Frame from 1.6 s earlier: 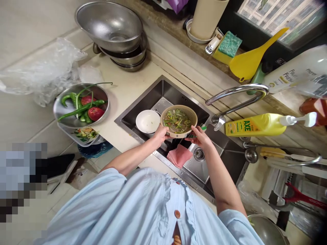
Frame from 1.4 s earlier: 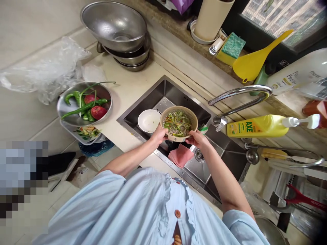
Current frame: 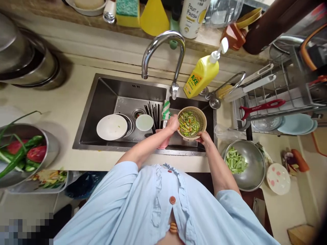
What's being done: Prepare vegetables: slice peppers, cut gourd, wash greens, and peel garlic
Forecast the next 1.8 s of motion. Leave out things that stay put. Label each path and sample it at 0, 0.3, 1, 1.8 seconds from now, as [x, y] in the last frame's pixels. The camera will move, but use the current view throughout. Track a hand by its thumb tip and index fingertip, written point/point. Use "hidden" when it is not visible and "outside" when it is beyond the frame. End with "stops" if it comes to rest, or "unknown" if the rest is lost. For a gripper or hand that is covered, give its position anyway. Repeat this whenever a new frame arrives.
beige plastic colander: [192, 123] [189, 121] [177, 114] [96, 130]
left hand: [179, 124]/[177, 119] [179, 122]/[177, 118] [161, 123]/[159, 118] [89, 152]/[86, 148]
right hand: [197, 134]/[198, 130] [193, 129]/[192, 129] unknown

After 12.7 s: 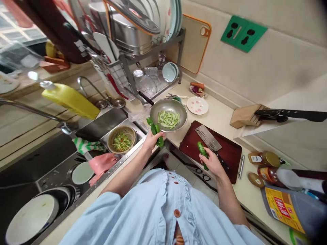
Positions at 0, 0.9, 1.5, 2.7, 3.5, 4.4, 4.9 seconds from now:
curved green pepper: [203, 154] [184, 125] stops
green pepper with a bent end: [159, 135] [153, 133] [172, 134] [162, 133] stops
long green pepper: [153, 128] [148, 121] hidden [211, 144] [211, 144] [213, 146] [216, 149]
black-handled cleaver: [212, 143] [212, 143] [211, 143] hidden [220, 152] [225, 158] [263, 195]
left hand: [166, 133]/[160, 132] [159, 127]/[157, 126] [171, 134]/[172, 128] [206, 136]/[208, 135] [205, 136]/[207, 135] [205, 136]/[207, 136] [211, 141]/[216, 140]
right hand: [199, 155]/[199, 152] [190, 130]/[191, 125] [217, 160]/[218, 148] unknown

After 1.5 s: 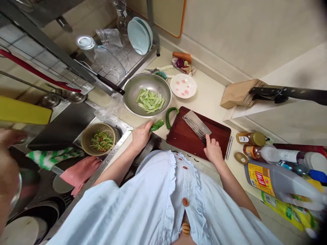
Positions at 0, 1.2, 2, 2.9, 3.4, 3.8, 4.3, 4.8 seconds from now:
green pepper with a bent end: [156, 126] [143, 126] stops
long green pepper: hidden [200, 132] [200, 132] [201, 133] [204, 137] [201, 135] [197, 134] [198, 133]
black-handled cleaver: [200, 128] hidden [208, 139] [213, 144] [246, 176] [222, 151] [211, 152] [211, 151]
left hand: [153, 128]/[153, 121] [194, 123]/[196, 122] [193, 124]/[195, 122] [193, 124]/[196, 123] [199, 129]/[205, 127] [201, 138]/[202, 137] [203, 141]/[204, 141] [204, 140]/[202, 141]

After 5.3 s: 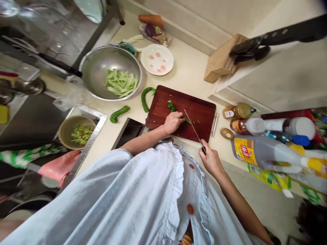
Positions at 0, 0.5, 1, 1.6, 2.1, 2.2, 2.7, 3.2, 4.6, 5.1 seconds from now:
long green pepper: [178, 114] [176, 114] [173, 113] [178, 115] [177, 115] [177, 114] [180, 114] [180, 116] [186, 117] [187, 118]
black-handled cleaver: [195, 131] [193, 128] [192, 124] [190, 128] [186, 120] [186, 119] [187, 126] [190, 124] [180, 116] [183, 126]

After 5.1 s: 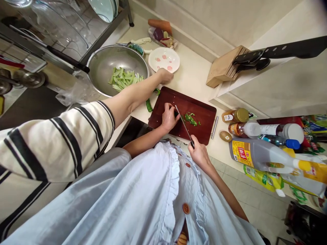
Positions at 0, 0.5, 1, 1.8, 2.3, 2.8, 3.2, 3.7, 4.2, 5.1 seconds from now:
black-handled cleaver: [184, 125] [182, 118] [183, 115] [178, 114] [183, 122] [180, 115] [174, 114] [183, 125] [180, 122] [177, 117]
left hand: [179, 114]/[176, 112] [179, 115]/[176, 112] [179, 115]/[176, 113] [177, 116]/[174, 111] [172, 114]/[171, 112] [171, 115]/[170, 113] stops
right hand: [190, 144]/[190, 136] [188, 136]/[188, 129] [187, 134]/[186, 128] [183, 133]/[182, 127] [188, 140]/[188, 132] [183, 132]/[181, 126] [180, 133]/[179, 128] [187, 140]/[184, 136] [187, 141]/[185, 137] [177, 130]/[177, 129]

